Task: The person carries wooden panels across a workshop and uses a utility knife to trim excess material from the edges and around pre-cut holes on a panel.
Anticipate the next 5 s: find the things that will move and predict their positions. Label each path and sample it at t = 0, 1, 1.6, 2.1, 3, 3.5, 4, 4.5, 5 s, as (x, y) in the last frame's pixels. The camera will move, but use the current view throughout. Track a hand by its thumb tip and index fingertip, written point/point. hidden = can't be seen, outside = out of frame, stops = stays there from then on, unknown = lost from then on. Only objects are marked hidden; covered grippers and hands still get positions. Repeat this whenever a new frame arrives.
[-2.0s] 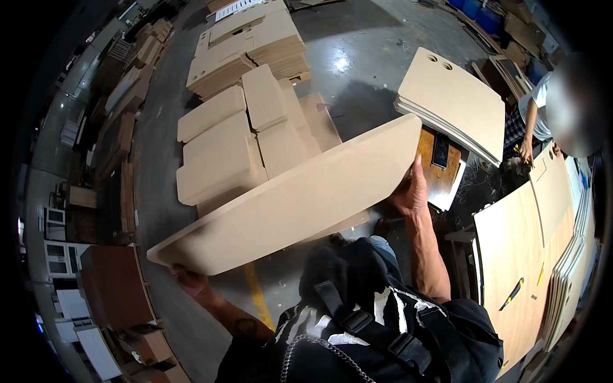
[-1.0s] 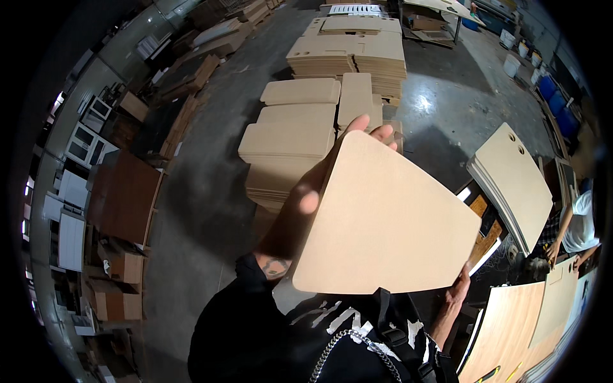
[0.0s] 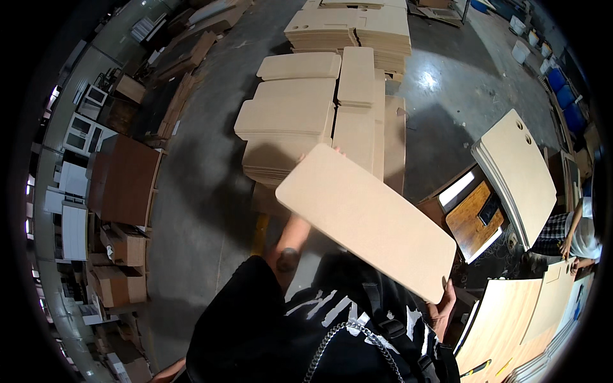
single rounded MDF panel: (369, 220) (373, 143) (354, 149) stops
left hand: (306, 156)/(330, 149) (272, 259)/(275, 263) (222, 217)/(224, 221) (249, 172)/(242, 175) (250, 171)/(248, 178) (252, 176)/(252, 174) (251, 168)/(252, 169) (253, 158)/(255, 161) (257, 160)/(257, 165)
right hand: (447, 278)/(439, 272) (372, 178)/(367, 176) (353, 200)/(349, 202) (320, 312)/(317, 313) (307, 338)/(310, 339) (287, 336)/(290, 338) (264, 306)/(267, 307) (187, 291)/(185, 289) (182, 277)/(183, 277)

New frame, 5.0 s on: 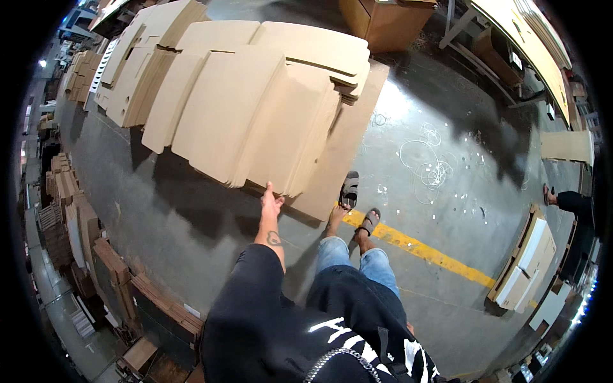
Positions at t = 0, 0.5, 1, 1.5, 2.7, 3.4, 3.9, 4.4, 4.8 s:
small bunch of rounded MDF panels: (299, 134) (297, 128) (323, 152) (326, 151) (387, 71) (403, 83) (404, 75) (399, 110) (395, 118)
left hand: (270, 182)/(276, 188) (304, 182)/(313, 185) (329, 212)/(339, 210) (312, 224)/(311, 221) (382, 141)/(280, 115) (374, 161)/(278, 138) (242, 194)/(240, 181) (271, 200)/(275, 195) (280, 188)/(286, 176)
right hand: (401, 321)/(399, 321) (395, 272)/(394, 274) (351, 154)/(347, 160) (347, 145)/(339, 146) (473, 62)/(462, 56) (475, 75)/(453, 68) (487, 79)/(463, 66) (442, 65)/(435, 72) (442, 64)/(437, 72)

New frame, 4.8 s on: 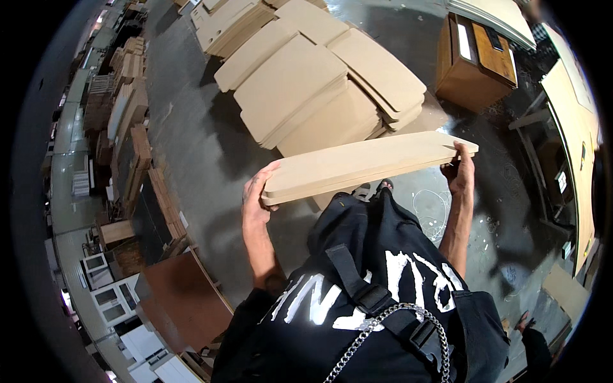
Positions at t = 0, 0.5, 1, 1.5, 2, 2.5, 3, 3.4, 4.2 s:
small bunch of rounded MDF panels: (369, 167) (370, 162) (401, 147) (390, 152) (449, 169) (527, 207) (557, 206) (569, 208) (572, 209)
left hand: (264, 172)/(277, 166) (283, 164)/(290, 156) (305, 152)/(309, 149) (299, 150)/(303, 147) (381, 109)/(382, 109) (514, 136)/(515, 130) (547, 144)/(551, 137) (558, 157)/(560, 149) (568, 175)/(566, 160)
right hand: (457, 143)/(451, 147) (462, 157)/(452, 154) (489, 184)/(484, 173) (496, 147)/(478, 150) (503, 225)/(500, 221) (526, 268)/(527, 267) (549, 262)/(553, 266) (566, 259)/(569, 261) (572, 249)/(574, 247)

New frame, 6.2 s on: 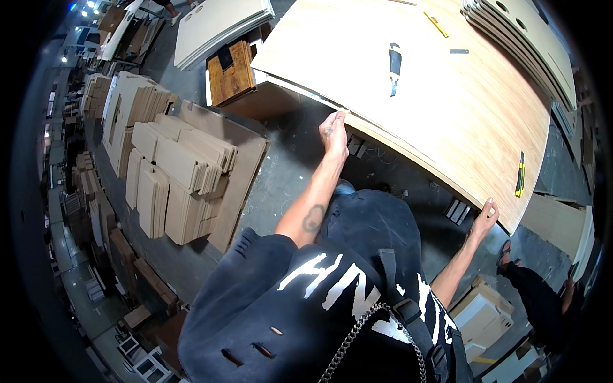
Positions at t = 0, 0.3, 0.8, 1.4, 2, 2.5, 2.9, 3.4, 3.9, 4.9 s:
small bunch of rounded MDF panels: (420, 161) (420, 162) (425, 155) (424, 152) (419, 169) (409, 178) (424, 170) (433, 184) (375, 169) (379, 172)
left hand: (343, 112)/(348, 112) (353, 117)/(355, 113) (348, 106)/(354, 108) (365, 112)/(352, 110) (346, 123)/(350, 126) (339, 143)/(351, 120) (352, 112)/(352, 113) (351, 127)/(333, 117) (253, 173)/(266, 169) (258, 157)/(273, 155)
right hand: (490, 200)/(490, 203) (490, 200)/(490, 203) (488, 203)/(490, 196) (485, 195)/(484, 193) (486, 214)/(480, 210) (489, 229)/(478, 222) (512, 240)/(506, 224) (512, 227)/(516, 214) unknown

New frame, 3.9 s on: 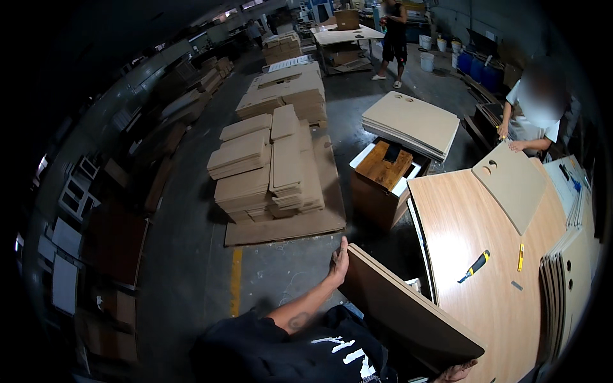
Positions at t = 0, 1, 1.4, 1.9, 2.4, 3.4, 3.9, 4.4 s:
small bunch of rounded MDF panels: (407, 311) (410, 314) (449, 314) (448, 307) (462, 305) (452, 281) (457, 280) (458, 280)
left hand: (346, 240)/(348, 245) (356, 235)/(364, 244) (437, 226)/(438, 228) (448, 225)/(449, 226) (458, 312)/(474, 291) (462, 295)/(464, 290) (464, 303)/(466, 297) (466, 300)/(466, 296)

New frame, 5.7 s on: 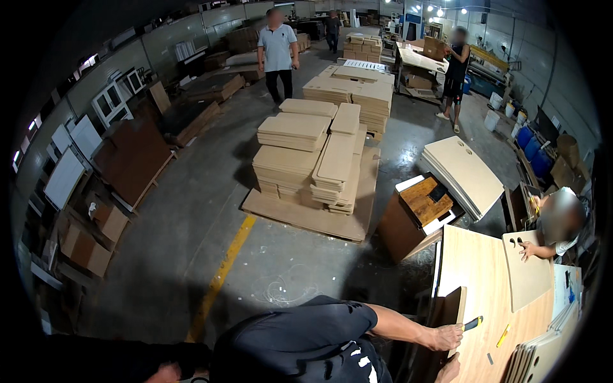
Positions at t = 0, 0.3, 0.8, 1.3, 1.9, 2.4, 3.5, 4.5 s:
small bunch of rounded MDF panels: (452, 327) (450, 326) (416, 307) (368, 265) (331, 245) (331, 237) (404, 219) (433, 197)
left hand: (452, 346)/(453, 342) (447, 346)/(448, 342) (410, 321)/(417, 312) (360, 266)/(362, 250) (304, 212)/(295, 207) (297, 197)/(295, 202) (305, 215)/(302, 220) (339, 266)/(339, 273)
right hand: (445, 357)/(449, 357) (443, 357)/(447, 357) (418, 336)/(421, 335) (381, 286)/(383, 284) (339, 248)/(343, 243) (337, 238)/(341, 242) (408, 226)/(411, 228) (429, 194)/(433, 195)

